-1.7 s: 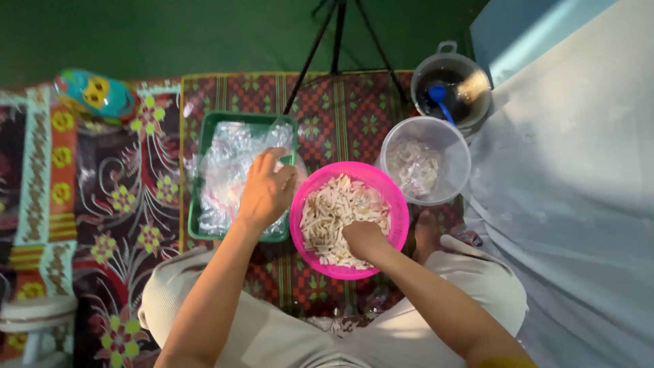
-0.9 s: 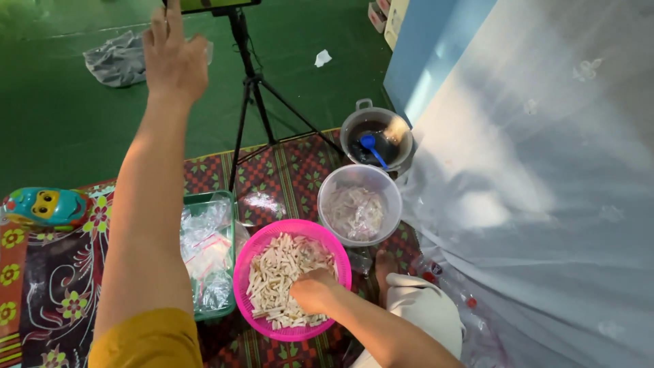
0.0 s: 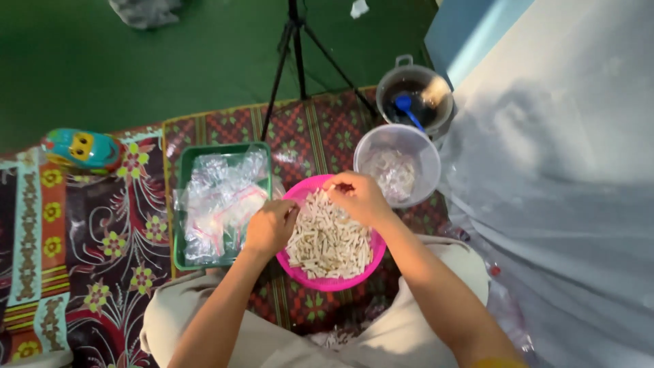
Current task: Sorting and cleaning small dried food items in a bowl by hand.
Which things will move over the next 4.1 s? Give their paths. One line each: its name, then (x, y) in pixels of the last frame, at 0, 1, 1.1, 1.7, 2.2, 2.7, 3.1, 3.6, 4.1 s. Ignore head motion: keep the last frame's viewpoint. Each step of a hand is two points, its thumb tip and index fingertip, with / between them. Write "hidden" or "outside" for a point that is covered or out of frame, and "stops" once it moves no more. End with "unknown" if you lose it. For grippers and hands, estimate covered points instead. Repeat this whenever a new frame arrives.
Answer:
small clear zip bag: (312, 199) (311, 204) (310, 204) (318, 217) (319, 225) stops
left hand: (296, 211)/(295, 208) (302, 220)/(311, 217) (303, 220)/(311, 216) (303, 218)/(308, 219) (304, 228)/(311, 225) stops
right hand: (331, 197)/(329, 189) (313, 204)/(311, 201) (312, 206)/(312, 204) (320, 223)/(322, 216) (324, 232)/(326, 228) (324, 233)/(327, 229) (324, 233)/(328, 229) (319, 237)/(327, 234) (325, 234)/(330, 233)

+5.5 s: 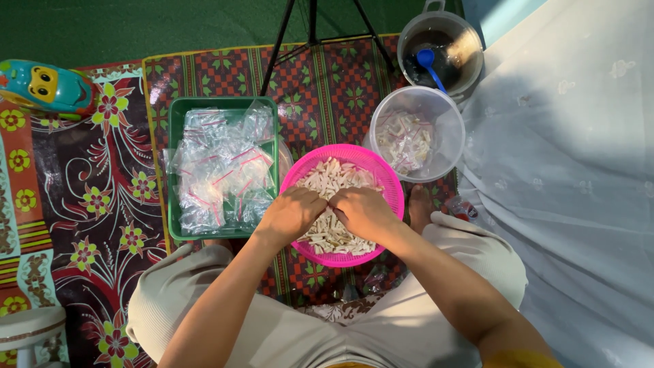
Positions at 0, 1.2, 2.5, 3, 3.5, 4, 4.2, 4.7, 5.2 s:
small clear zip bag: (327, 204) (328, 201) (336, 201) (403, 147) hidden hidden hidden hidden hidden
small clear zip bag: hidden hidden hidden hidden hidden (241, 192) (272, 184) (329, 202) (332, 183)
left hand: (317, 206)/(319, 208) (315, 207)/(318, 209) (319, 200)/(330, 191) (237, 187)/(233, 170) (237, 201)/(231, 192) (236, 192)/(236, 192) (263, 184)/(268, 179) (322, 203)/(321, 197) (309, 188)/(308, 187)
right hand: (335, 210)/(339, 209) (331, 208)/(335, 202) (344, 201)/(346, 200) (428, 153)/(430, 135) (397, 162)/(397, 156) (390, 176)/(389, 170) (358, 199)/(357, 175) (330, 213)/(330, 202) (353, 185)/(357, 180)

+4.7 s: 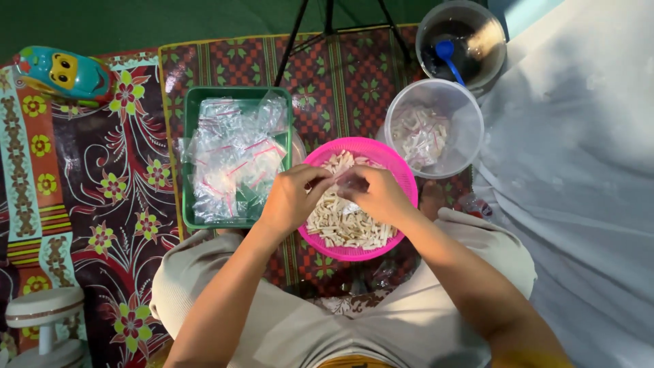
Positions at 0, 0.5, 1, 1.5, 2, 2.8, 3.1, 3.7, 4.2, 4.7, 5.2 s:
small clear zip bag: (338, 182) (342, 164) (345, 173) (344, 180) (347, 192) (327, 187) (328, 188) (327, 189) (328, 189) (341, 185) (346, 184)
left hand: (331, 182)/(331, 176) (319, 168)/(318, 167) (348, 194)/(342, 192) (333, 187)/(332, 188) (326, 192)/(337, 195) (311, 184)/(314, 193) (312, 185)/(315, 194) (310, 187)/(314, 195) (309, 188)/(313, 196) (331, 191)/(323, 193) (338, 188)/(334, 192)
right hand: (339, 194)/(340, 183) (363, 167)/(367, 162) (345, 183)/(350, 179) (350, 183)/(352, 179) (355, 195)/(355, 189) (354, 230)/(349, 204) (357, 225)/(348, 212) (358, 220)/(353, 217) (355, 221)/(356, 211) (350, 184)/(351, 170) (350, 180)/(345, 177)

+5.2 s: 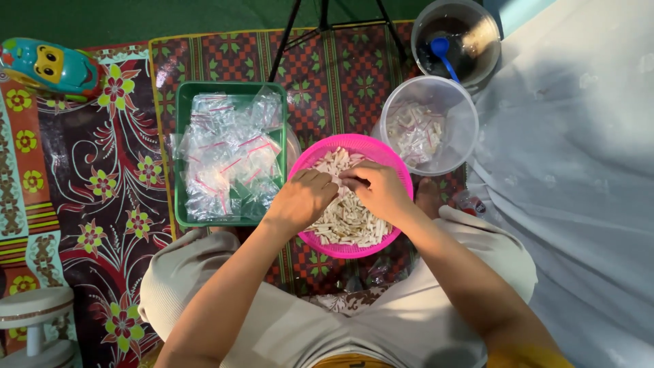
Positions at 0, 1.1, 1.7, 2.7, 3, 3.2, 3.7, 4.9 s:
left hand: (334, 188)/(329, 192) (328, 189)/(319, 193) (318, 188)/(314, 195) (336, 191)/(329, 196) (339, 192)/(332, 196) (338, 192)/(331, 196) (332, 192)/(330, 196) (332, 187)/(337, 176)
right hand: (346, 179)/(341, 177) (347, 231)/(340, 218) (349, 207)/(347, 209) (343, 181)/(344, 174) (345, 186)/(349, 177) (344, 184)/(345, 178) stops

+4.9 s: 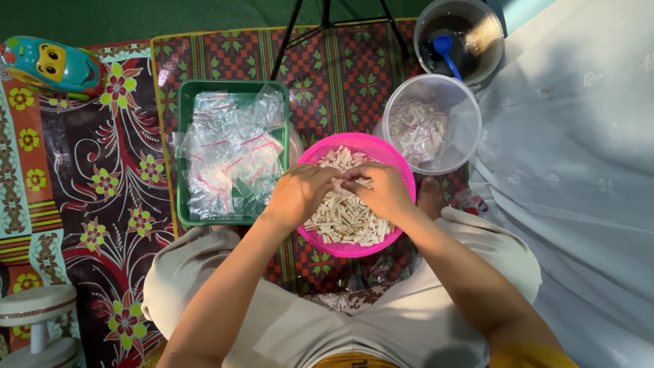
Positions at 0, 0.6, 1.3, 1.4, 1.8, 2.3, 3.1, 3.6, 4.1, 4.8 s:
small clear zip bag: hidden hidden hidden hidden hidden (260, 192) (344, 223) (337, 194) (342, 211) (341, 212)
left hand: (333, 185)/(338, 174) (329, 184)/(326, 167) (255, 190)/(249, 185) (254, 188)/(250, 188) (249, 183)/(250, 187) (246, 178)/(250, 179) (341, 235)/(342, 227) (329, 215)/(324, 210) (331, 221)/(331, 213) (331, 215)/(331, 212)
right hand: (345, 186)/(344, 178) (347, 181)/(349, 176) (406, 146)/(406, 137) (392, 157)/(391, 153) (384, 215)/(379, 201) (374, 212)/(370, 196) (344, 242)/(345, 227) (351, 207)/(351, 201) (352, 203)/(353, 197) (342, 209)/(348, 199)

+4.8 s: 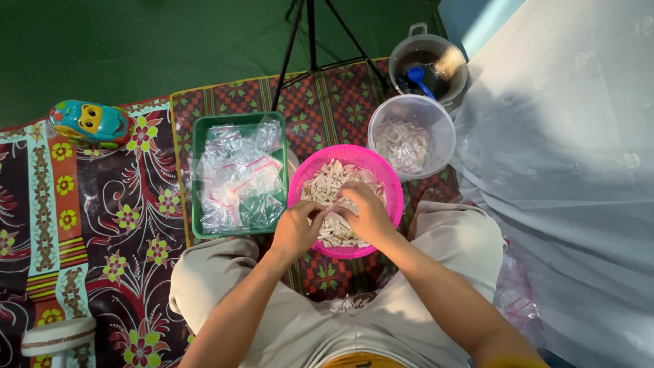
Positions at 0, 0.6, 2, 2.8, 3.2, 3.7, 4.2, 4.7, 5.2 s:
small clear zip bag: (332, 211) (331, 211) (333, 217) (337, 215) (337, 222) stops
left hand: (324, 214)/(324, 212) (326, 222)/(326, 221) (321, 220)/(328, 222) (326, 220)/(323, 226) (328, 228)/(323, 229) (328, 233)/(324, 233) stops
right hand: (333, 207)/(336, 198) (329, 215)/(337, 215) (334, 222)/(337, 218) (342, 215)/(345, 213) (342, 220)/(350, 216) (344, 225)/(350, 218) stops

